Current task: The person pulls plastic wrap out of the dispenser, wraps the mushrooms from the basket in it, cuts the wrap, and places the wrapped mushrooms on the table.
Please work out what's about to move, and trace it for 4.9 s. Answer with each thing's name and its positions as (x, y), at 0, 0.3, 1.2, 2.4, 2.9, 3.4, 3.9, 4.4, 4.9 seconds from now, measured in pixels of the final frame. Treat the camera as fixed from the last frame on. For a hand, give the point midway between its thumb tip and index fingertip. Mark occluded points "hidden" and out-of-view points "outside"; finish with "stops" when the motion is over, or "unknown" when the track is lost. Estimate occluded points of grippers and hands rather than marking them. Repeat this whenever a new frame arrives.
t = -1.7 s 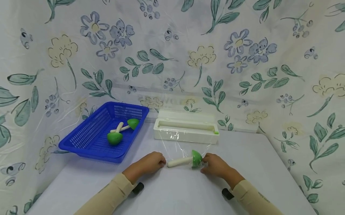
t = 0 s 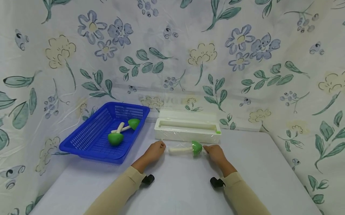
green-capped toy mushroom: (188, 150) (188, 148) (189, 144) (191, 141) stops
clear plastic wrap sheet: (184, 146) (184, 144) (185, 140) (195, 137) (204, 139) stops
left hand: (157, 146) (155, 144) (155, 144) (159, 136) (188, 132) (207, 130) (211, 130) (208, 131) (207, 131)
right hand: (196, 149) (196, 146) (196, 142) (207, 137) (206, 129) stops

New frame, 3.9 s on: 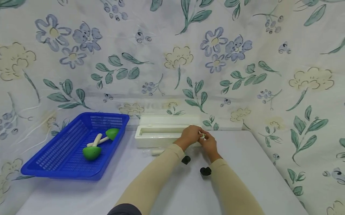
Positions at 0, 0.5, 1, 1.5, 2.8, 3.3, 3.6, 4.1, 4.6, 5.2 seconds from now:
small green slide cutter: (201, 134) (200, 134) (198, 134) (197, 134) (178, 135) (166, 135) (155, 134) (148, 135) (137, 135) hidden
left hand: (194, 134) (191, 134) (190, 134) (188, 135) (170, 135) (158, 135) (148, 135) (139, 135) (129, 135) (133, 138)

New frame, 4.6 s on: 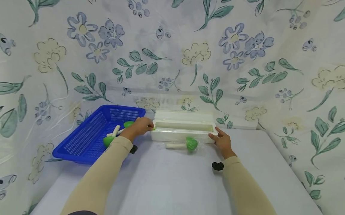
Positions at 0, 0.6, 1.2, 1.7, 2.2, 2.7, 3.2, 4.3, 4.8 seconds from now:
clear plastic wrap sheet: (185, 144) (185, 144) (185, 144) (183, 154) (179, 153) (176, 149) (182, 149) (181, 151) (184, 152)
left hand: (145, 128) (149, 132) (150, 137) (157, 139) (156, 139) (160, 148) (172, 154) (167, 146) (175, 147)
right hand: (203, 129) (203, 130) (195, 135) (186, 144) (182, 144) (181, 139) (177, 140) (181, 139) (185, 138)

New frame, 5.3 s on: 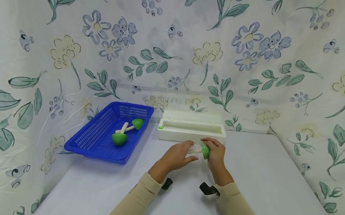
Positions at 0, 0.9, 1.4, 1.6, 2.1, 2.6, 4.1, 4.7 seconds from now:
green-capped toy mushroom: (197, 150) (196, 152) (197, 153) (195, 154) (194, 153) (165, 132) (170, 132) (174, 137)
clear plastic wrap sheet: (197, 150) (196, 152) (197, 154) (195, 154) (194, 153) (165, 132) (170, 132) (174, 137)
left hand: (186, 149) (190, 152) (186, 153) (182, 151) (184, 155) (166, 134) (173, 134) (174, 139)
right hand: (193, 140) (193, 138) (192, 141) (190, 143) (188, 138) (171, 150) (173, 147) (169, 152)

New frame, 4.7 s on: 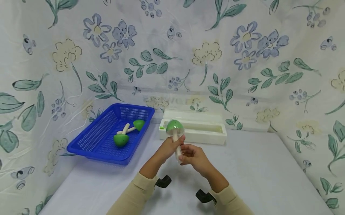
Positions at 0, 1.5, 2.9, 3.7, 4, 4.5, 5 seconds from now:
green-capped toy mushroom: (176, 136) (265, 152) (294, 160) (291, 156) (294, 161) stops
clear plastic wrap sheet: (176, 136) (265, 152) (294, 160) (291, 156) (294, 161) stops
left hand: (176, 139) (152, 131) (152, 132) (155, 131) (157, 128) stops
right hand: (170, 152) (258, 162) (290, 169) (276, 154) (256, 145) (226, 133) (210, 128)

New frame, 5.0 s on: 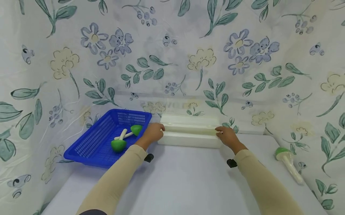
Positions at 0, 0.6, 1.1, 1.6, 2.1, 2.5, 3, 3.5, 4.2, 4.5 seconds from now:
clear plastic wrap sheet: hidden (191, 134) (190, 132) (190, 132) (189, 130) (190, 127) (191, 124) (191, 121) (191, 115) (192, 111)
left hand: (155, 131) (165, 133) (162, 131) (161, 129) (160, 127) (159, 123) (159, 119) (158, 114) (155, 103) (156, 98)
right hand: (207, 131) (200, 132) (200, 131) (200, 132) (201, 130) (203, 126) (204, 121) (205, 116) (208, 107) (210, 100)

